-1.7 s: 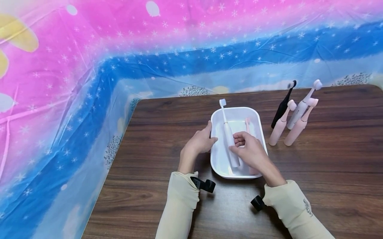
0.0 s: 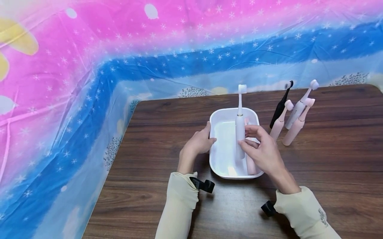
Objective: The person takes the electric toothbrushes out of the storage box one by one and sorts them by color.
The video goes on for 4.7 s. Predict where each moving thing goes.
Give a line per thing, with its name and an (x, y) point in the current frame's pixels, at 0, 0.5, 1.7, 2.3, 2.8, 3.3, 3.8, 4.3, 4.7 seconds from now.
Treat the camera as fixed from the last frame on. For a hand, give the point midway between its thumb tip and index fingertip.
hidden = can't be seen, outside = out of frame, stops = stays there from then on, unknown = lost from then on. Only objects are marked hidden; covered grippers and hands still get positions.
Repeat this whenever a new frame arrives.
white electric toothbrush: (240, 126) (252, 126) (276, 127) (284, 131) (285, 133) (283, 137) (282, 138) (280, 140) (279, 142)
right hand: (236, 134) (246, 134) (267, 134) (275, 137) (276, 139) (276, 141) (275, 142) (274, 144) (273, 145)

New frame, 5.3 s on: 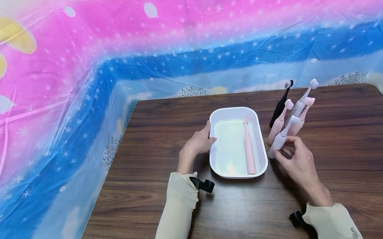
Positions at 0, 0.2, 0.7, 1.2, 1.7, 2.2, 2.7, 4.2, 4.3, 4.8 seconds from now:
pink electric toothbrush: (249, 147) (249, 147) (249, 147) (249, 147) (249, 147) (249, 147) (249, 147) (243, 144) (242, 144) (236, 147)
right hand: (272, 144) (272, 145) (276, 144) (281, 149) (269, 152) (252, 147) (238, 145) (236, 143) (236, 144) (233, 150)

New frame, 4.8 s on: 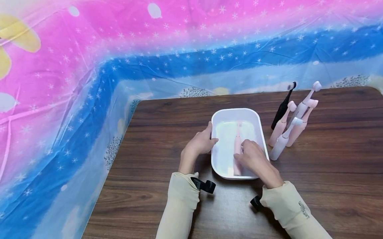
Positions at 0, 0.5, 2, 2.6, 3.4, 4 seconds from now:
pink electric toothbrush: (238, 148) (235, 148) (229, 148) (231, 141) (235, 136) (238, 135)
right hand: (234, 151) (232, 151) (226, 148) (227, 141) (230, 139) (233, 139)

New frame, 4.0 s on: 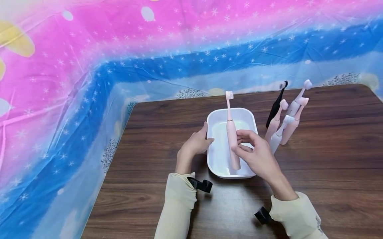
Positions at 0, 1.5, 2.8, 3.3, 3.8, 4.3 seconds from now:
pink electric toothbrush: (232, 135) (275, 137) (303, 134) (301, 136) stops
right hand: (228, 139) (267, 145) (292, 138) (290, 139) stops

